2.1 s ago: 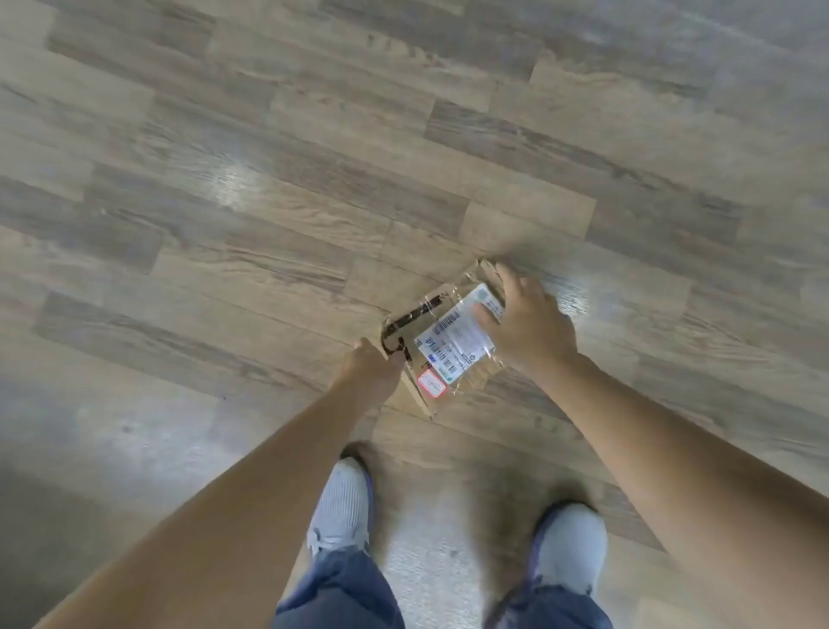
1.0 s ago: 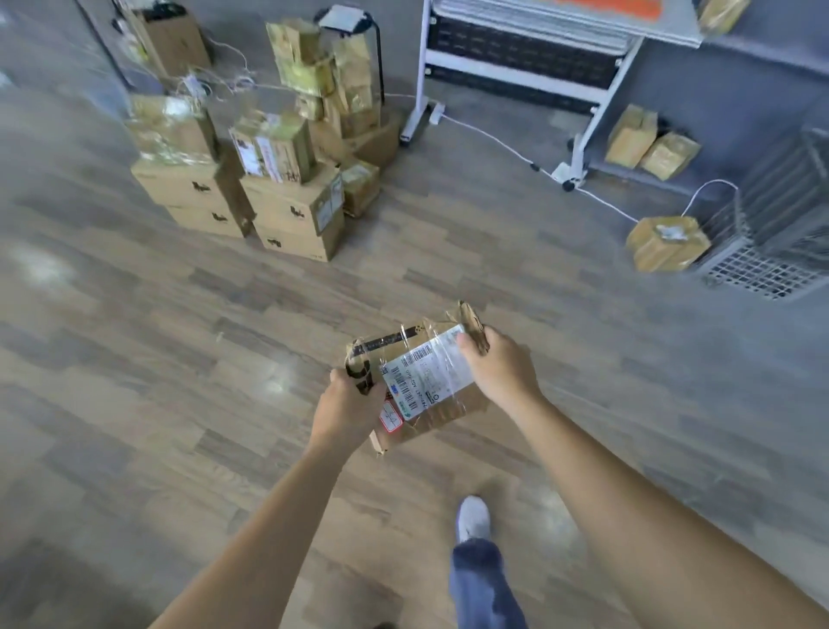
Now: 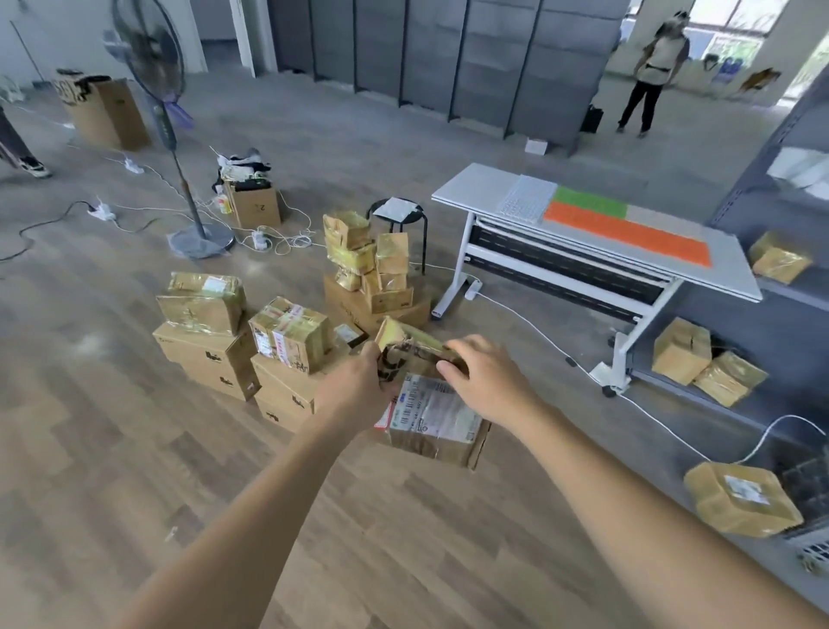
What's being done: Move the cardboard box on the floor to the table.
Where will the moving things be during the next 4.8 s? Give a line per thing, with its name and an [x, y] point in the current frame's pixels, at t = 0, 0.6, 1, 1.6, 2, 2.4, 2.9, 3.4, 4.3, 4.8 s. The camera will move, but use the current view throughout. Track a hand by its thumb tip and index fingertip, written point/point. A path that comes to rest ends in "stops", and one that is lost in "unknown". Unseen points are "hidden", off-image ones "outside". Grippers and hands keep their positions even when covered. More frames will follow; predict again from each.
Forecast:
small cardboard box with white label and black stripe: [431, 396] [455, 263] [453, 218] [390, 182] [354, 195] [352, 254] [343, 321] stops
left hand: [392, 377]/[376, 365] [444, 230]/[429, 224] [442, 188]/[428, 182] [368, 166]/[359, 167] [342, 181]/[335, 185] [350, 251]/[346, 254] [356, 308]/[352, 321] [352, 307]/[347, 314] [284, 306]/[268, 325] [283, 326]/[257, 345]
right hand: [443, 357]/[447, 341] [460, 223]/[459, 214] [455, 180]/[452, 183] [405, 154]/[407, 152] [358, 167]/[357, 170] [341, 226]/[336, 230] [332, 298]/[326, 301] [344, 299]/[335, 303] [309, 291]/[304, 291] [303, 308]/[302, 309]

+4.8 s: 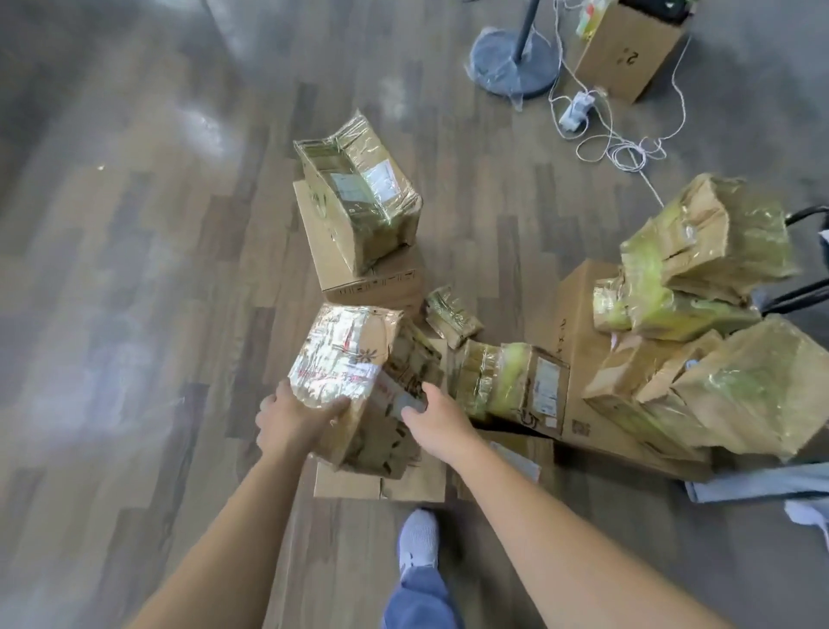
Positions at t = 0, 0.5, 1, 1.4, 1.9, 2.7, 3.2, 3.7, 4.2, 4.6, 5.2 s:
cardboard box with crossed red-lettered tape: [365, 386] [456, 421] outside hidden hidden hidden hidden hidden hidden hidden hidden
left hand: [345, 397]/[288, 383] [448, 442]/[422, 444] unknown
right hand: [405, 404]/[422, 381] [484, 424]/[525, 417] unknown

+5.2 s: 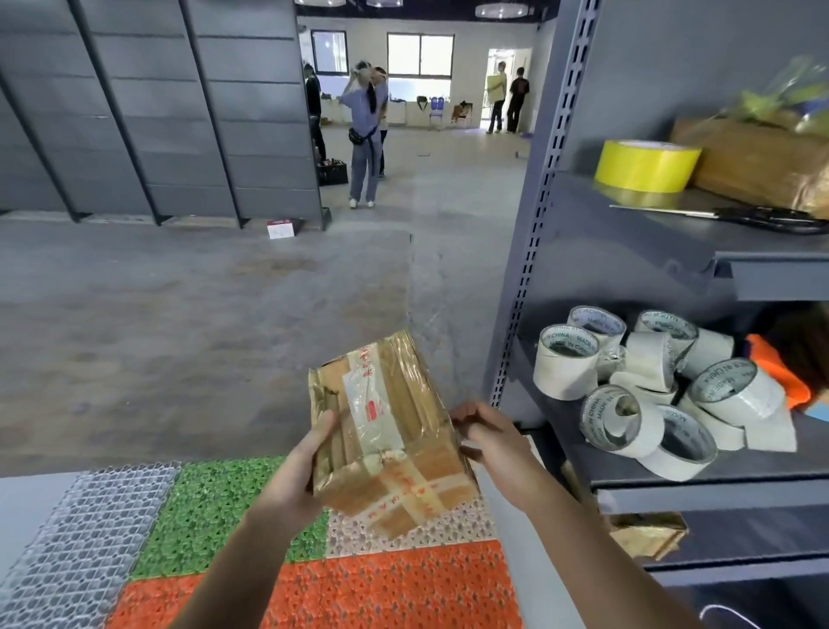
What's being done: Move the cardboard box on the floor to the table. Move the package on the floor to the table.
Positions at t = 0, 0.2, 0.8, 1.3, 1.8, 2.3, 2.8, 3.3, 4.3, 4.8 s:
cardboard box with crossed red-lettered tape: [391, 432] [380, 425] [422, 480] [398, 497] [444, 489] [441, 482] [440, 479] stops
left hand: [326, 412]/[363, 424] [321, 433]/[347, 430] [395, 569]/[389, 539] [362, 497]/[368, 497] [406, 503]/[412, 485] [396, 498]/[384, 491] [328, 544]/[330, 523] outside unknown
right hand: [466, 438]/[448, 425] [455, 419]/[442, 406] [430, 439]/[429, 423] [432, 488]/[444, 471] [474, 480]/[479, 448] [467, 490]/[482, 453] [412, 525]/[429, 485] outside unknown

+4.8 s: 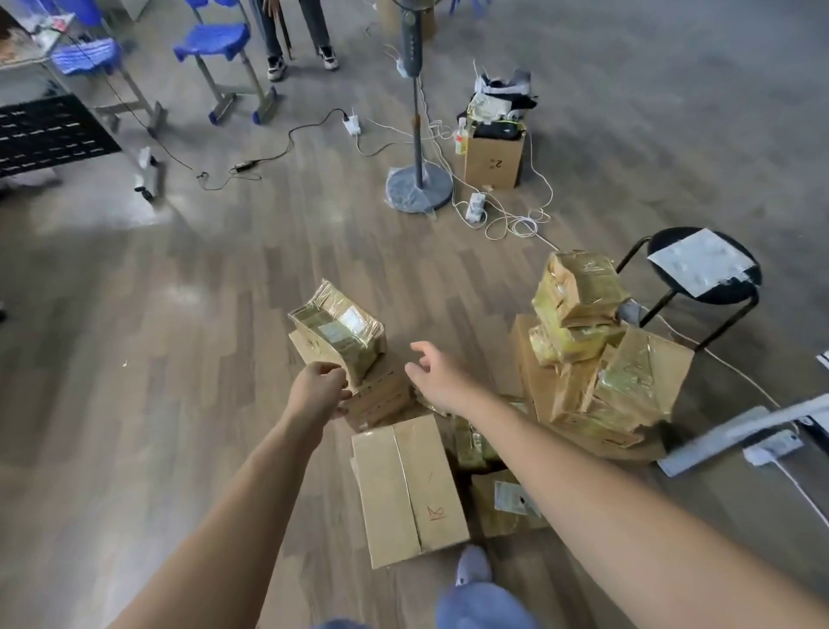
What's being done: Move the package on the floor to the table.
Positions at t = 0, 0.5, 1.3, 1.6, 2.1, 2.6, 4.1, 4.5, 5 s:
long dented box wrapped in glossy tape: [338, 331] [336, 321] [413, 337] [513, 435] outside hidden hidden hidden hidden
left hand: [337, 373]/[344, 369] [328, 316]/[326, 340] [375, 326]/[377, 329] [508, 382]/[514, 383] outside unknown
right hand: [408, 363]/[411, 345] [352, 309]/[359, 301] [406, 314]/[411, 295] [581, 390]/[584, 355] outside unknown

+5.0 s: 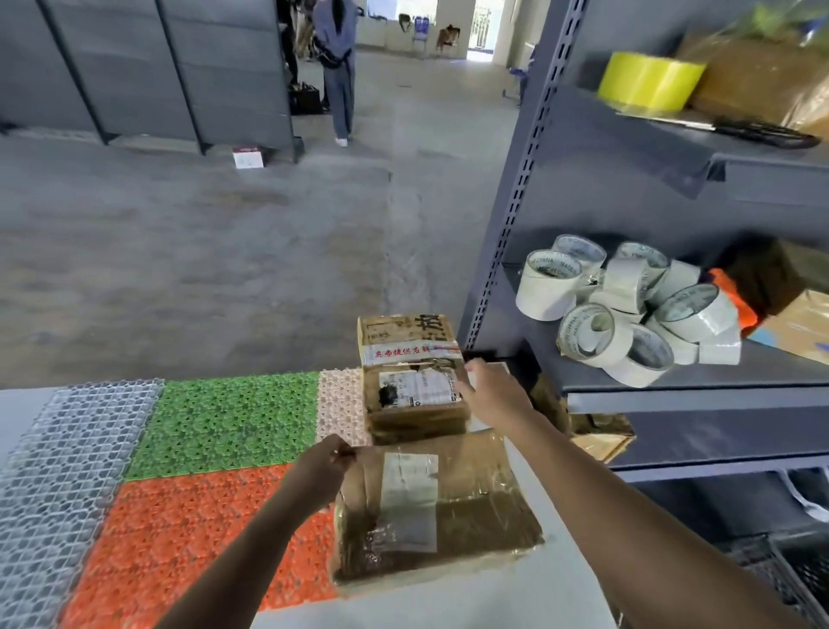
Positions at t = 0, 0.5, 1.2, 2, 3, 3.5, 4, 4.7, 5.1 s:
cardboard box with crossed red-lettered tape: [412, 376] [412, 376] [429, 367] [421, 371] stops
long dented box wrapped in glossy tape: [434, 506] [436, 510] [436, 510] [436, 510] [446, 515] [438, 511] [434, 501] [458, 530] [482, 540]
left hand: [346, 457]/[351, 462] [350, 416]/[338, 428] [388, 392]/[391, 395] [379, 385]/[372, 383] [370, 454]/[364, 457] [352, 453]/[352, 455] [355, 452]/[354, 457] [395, 422]/[377, 426] [412, 384]/[399, 391]
right hand: [459, 379]/[467, 366] [458, 399]/[468, 412] [394, 411]/[407, 390] [469, 387]/[476, 380] [471, 441]/[493, 462] [471, 431]/[480, 430] [482, 428]/[483, 422] [437, 467]/[455, 471] [480, 465]/[502, 479]

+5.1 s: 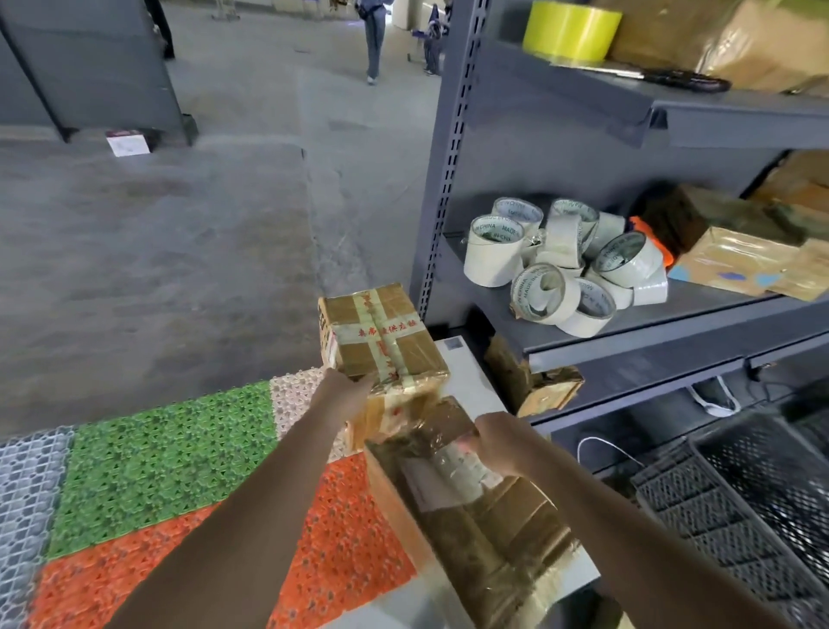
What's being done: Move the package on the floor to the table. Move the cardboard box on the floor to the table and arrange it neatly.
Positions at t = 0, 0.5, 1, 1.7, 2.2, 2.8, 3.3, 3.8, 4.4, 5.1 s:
long dented box wrapped in glossy tape: [469, 512] [448, 500] [453, 502] [430, 502] stops
left hand: [375, 373]/[361, 383] [357, 382]/[352, 384] [358, 380]/[349, 375] [309, 409]/[304, 399] [126, 560]/[123, 538] unknown
right hand: [457, 441]/[480, 449] [451, 425]/[470, 442] [454, 425]/[477, 433] [400, 376]/[406, 365] [207, 475]/[213, 451] outside unknown

